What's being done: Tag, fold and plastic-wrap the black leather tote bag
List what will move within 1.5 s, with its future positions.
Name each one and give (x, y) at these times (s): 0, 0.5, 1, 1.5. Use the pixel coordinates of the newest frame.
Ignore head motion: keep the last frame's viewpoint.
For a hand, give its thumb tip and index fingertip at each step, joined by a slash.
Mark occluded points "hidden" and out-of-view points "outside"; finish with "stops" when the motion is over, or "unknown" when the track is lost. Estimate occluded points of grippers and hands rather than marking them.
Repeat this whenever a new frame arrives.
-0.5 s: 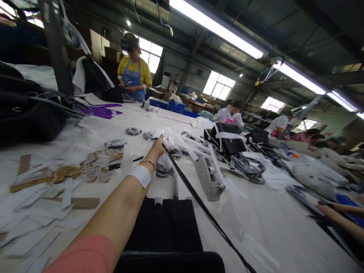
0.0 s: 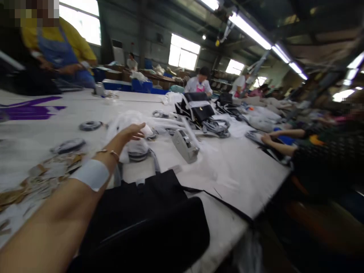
long black leather strap: (221, 219) outside (342, 255) outside

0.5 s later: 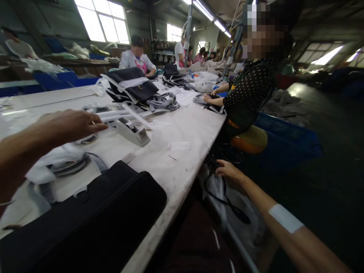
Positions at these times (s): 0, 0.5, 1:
long black leather strap: (226, 199) (227, 157) (240, 169)
left hand: (104, 119)/(102, 129) (243, 176)/(236, 171) (239, 188)/(231, 194)
right hand: (216, 169)/(214, 160) (241, 138)/(228, 130) (254, 164)/(242, 158)

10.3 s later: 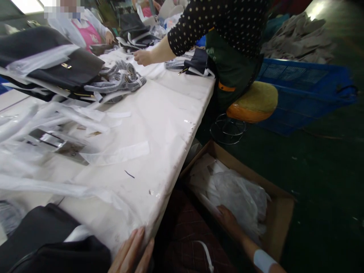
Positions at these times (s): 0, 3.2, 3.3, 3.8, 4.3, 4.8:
heap of translucent plastic sleeves: (17, 148) (17, 148) (17, 148) (7, 158) outside outside

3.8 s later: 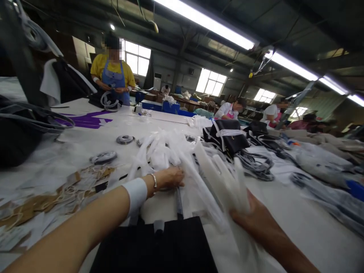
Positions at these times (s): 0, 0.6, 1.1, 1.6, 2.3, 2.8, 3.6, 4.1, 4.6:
heap of translucent plastic sleeves: (164, 145) (160, 143) (155, 137) (151, 137) stops
bundle of white foam strips: (225, 186) (183, 145) (180, 142) (183, 139) (183, 143) stops
white foam strip: hidden hidden hidden hidden (196, 161) (231, 235) (220, 207) (224, 203) (222, 204)
right hand: (234, 210)/(228, 187) (183, 157)/(192, 149) (182, 168)/(182, 155) (179, 158)/(182, 147) (193, 155)/(190, 150) outside/(230, 216) (220, 206)/(219, 212) (226, 212)/(224, 215) (222, 228)/(224, 231)

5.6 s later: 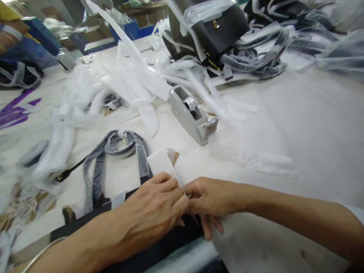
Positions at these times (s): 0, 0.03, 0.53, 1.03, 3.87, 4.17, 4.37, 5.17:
white foam strip: (168, 173) (166, 173) (182, 196) (183, 201) hidden hidden hidden hidden
right hand: (189, 215)/(188, 222) (188, 212)/(185, 218) (203, 230)/(206, 237) outside unknown

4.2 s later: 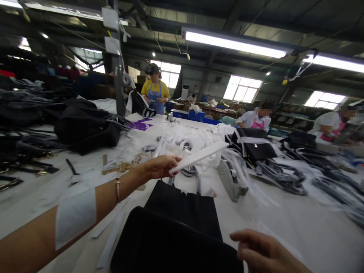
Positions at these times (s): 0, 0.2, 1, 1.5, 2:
white foam strip: (198, 157) (209, 172) (150, 159) (138, 167) (150, 168)
left hand: (178, 169)/(185, 164) (170, 186)/(181, 181) (146, 181)/(149, 174) (146, 181)/(146, 181) (155, 188)/(157, 186)

